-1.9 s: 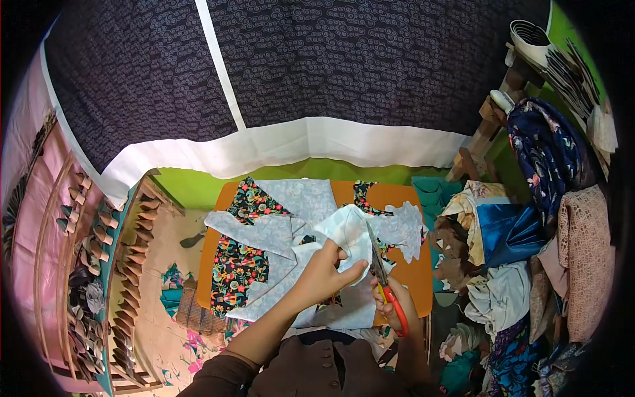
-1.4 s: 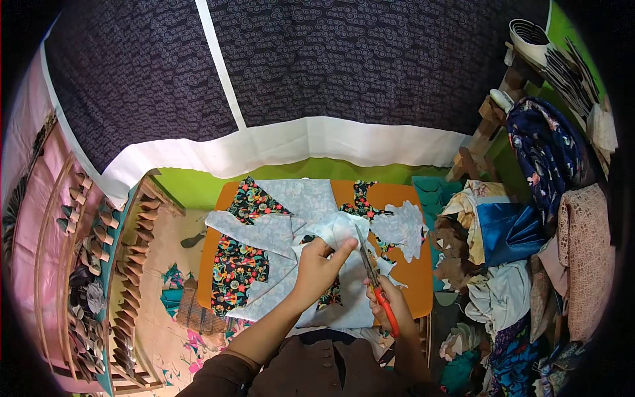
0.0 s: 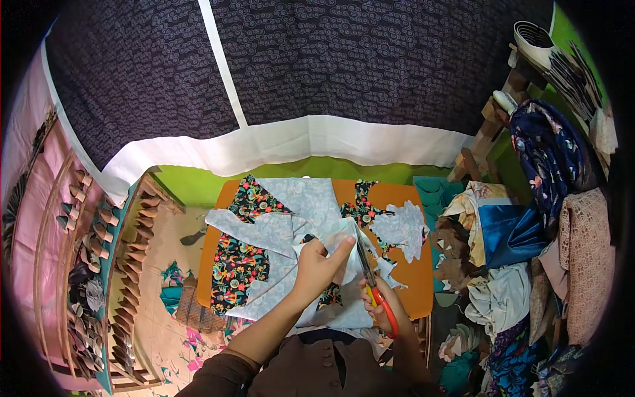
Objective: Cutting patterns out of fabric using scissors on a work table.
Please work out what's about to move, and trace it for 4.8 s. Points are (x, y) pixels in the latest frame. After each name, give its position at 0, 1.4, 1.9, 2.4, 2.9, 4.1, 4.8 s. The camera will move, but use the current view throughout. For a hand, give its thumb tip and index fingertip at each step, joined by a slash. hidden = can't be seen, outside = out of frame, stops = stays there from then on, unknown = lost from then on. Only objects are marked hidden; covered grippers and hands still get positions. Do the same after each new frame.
red and yellow handled scissors: (372, 282) (370, 285) (370, 285) (373, 282) (378, 277) (350, 241) (374, 240)
pale blue fabric piece: (340, 240) (343, 245) (342, 247) (346, 247) (342, 246) (350, 266) (317, 221)
left hand: (352, 240)/(350, 248) (353, 239)/(351, 234) (355, 245)/(353, 243) (357, 248)/(356, 244) (355, 251)/(350, 251) (347, 273)/(337, 281) (307, 220)/(316, 221)
right hand: (376, 308)/(362, 284) (375, 309)/(358, 283) (365, 307)/(357, 283) (372, 302)/(359, 282) (381, 293)/(365, 278) (356, 261)/(344, 241) (358, 253)/(366, 233)

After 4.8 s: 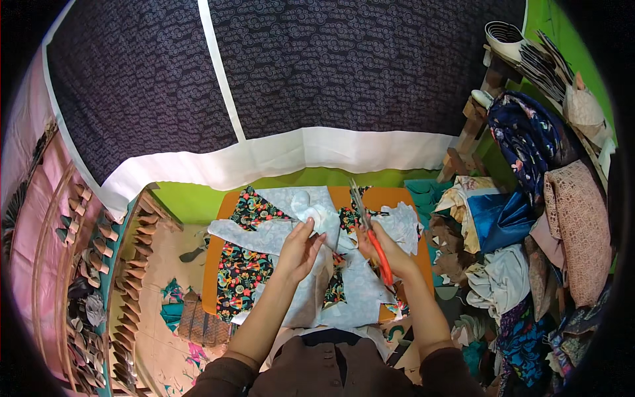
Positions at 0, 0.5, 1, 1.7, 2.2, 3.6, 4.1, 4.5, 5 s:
red and yellow handled scissors: (370, 233) (350, 267) (349, 263) (351, 262) (353, 264) (361, 270) stops
pale blue fabric piece: (316, 218) (318, 216) (319, 221) (317, 223) (324, 226) (329, 228) (337, 234) (330, 233) (331, 235)
left hand: (307, 218)/(316, 219) (318, 220)/(320, 218) (333, 228)/(329, 226) (330, 228)/(324, 225) (339, 238)/(333, 227) (343, 245)/(334, 220) (346, 252)/(335, 244) (342, 243)/(334, 227) (342, 243)/(332, 241)
right hand: (357, 245)/(362, 228) (340, 286)/(336, 264) (337, 282)/(337, 260) (344, 280)/(340, 263) (357, 274)/(340, 261) (359, 286)/(349, 264) (360, 286)/(349, 270) (360, 288)/(353, 275) (352, 291)/(350, 276)

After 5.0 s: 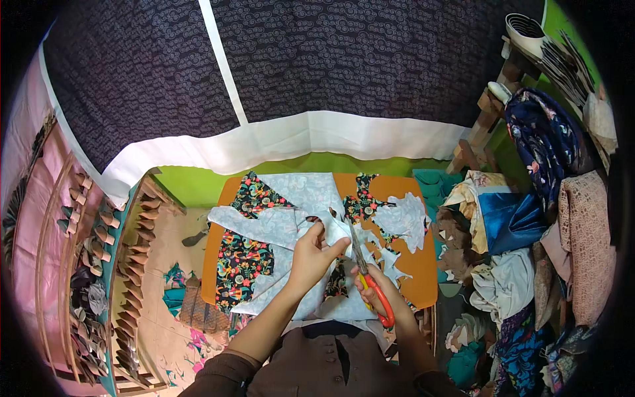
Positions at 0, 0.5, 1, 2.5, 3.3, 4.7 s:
left hand: (347, 239)/(337, 237) (344, 241)/(338, 235) (343, 251)/(331, 216) (336, 242)/(306, 198) stops
right hand: (356, 290)/(354, 273) (360, 293)/(356, 277) (364, 293)/(356, 280) (370, 301)/(358, 281) (369, 302)/(358, 280) (358, 303)/(356, 281)

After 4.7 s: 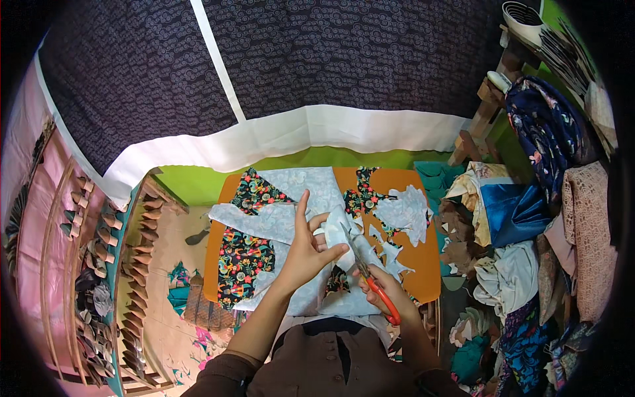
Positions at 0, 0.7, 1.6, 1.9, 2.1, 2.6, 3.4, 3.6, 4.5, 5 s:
left hand: (345, 247)/(305, 194) (348, 251)/(307, 195) (339, 238)/(320, 208) (341, 242)/(333, 225) (343, 242)/(340, 239) (343, 241)/(340, 242) (349, 242)/(344, 246) (350, 242)/(344, 247) (344, 241)/(343, 239) (344, 239)/(343, 238)

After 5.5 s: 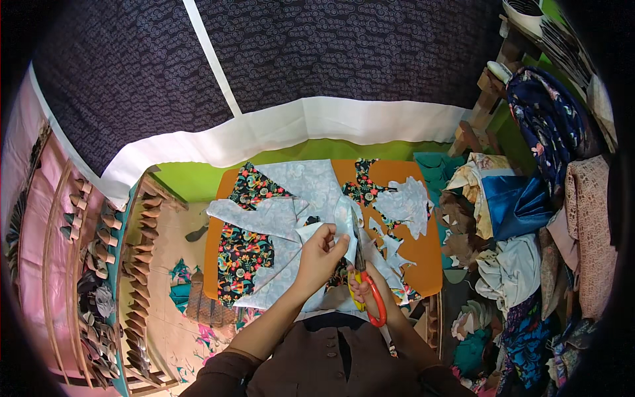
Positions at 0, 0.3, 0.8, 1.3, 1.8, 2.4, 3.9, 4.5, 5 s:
pale blue fabric piece: (344, 224) (343, 225) (338, 227) (340, 233) (340, 234) (335, 240) (346, 232) (334, 227) (333, 226)
left hand: (348, 236)/(342, 237) (349, 239)/(342, 239) (343, 233)/(338, 236) (343, 234)/(340, 240) (342, 237)/(340, 238) (335, 227)/(333, 227) (351, 242)/(339, 246) (340, 232)/(339, 232) (339, 232)/(339, 235)
right hand: (359, 281)/(352, 278) (359, 278)/(354, 277) (352, 282)/(355, 278) (351, 288)/(352, 269) (350, 285)/(348, 270) (348, 289)/(350, 274) (357, 282)/(348, 273) (357, 275)/(349, 273) (348, 286)/(349, 273)

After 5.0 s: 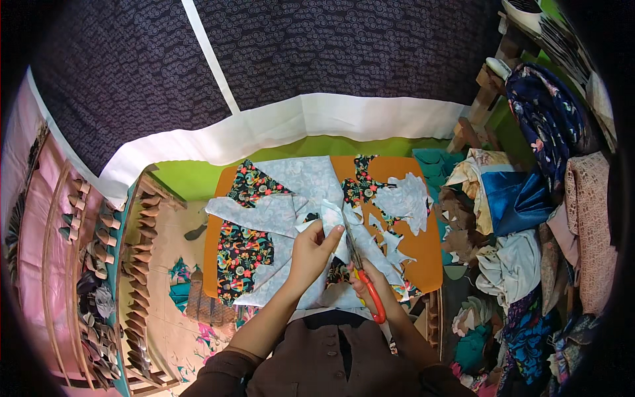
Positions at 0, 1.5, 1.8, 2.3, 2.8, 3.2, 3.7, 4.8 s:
pale blue fabric piece: (333, 222) (334, 230) (334, 231) (333, 240) (337, 244) (332, 251) (329, 257) (327, 255)
left hand: (339, 229)/(339, 232) (338, 227)/(329, 239) (338, 230)/(333, 237) (341, 232)/(324, 244) (340, 228)/(332, 238) (338, 234)/(333, 238) (337, 242)/(331, 246) (336, 243)/(331, 247)

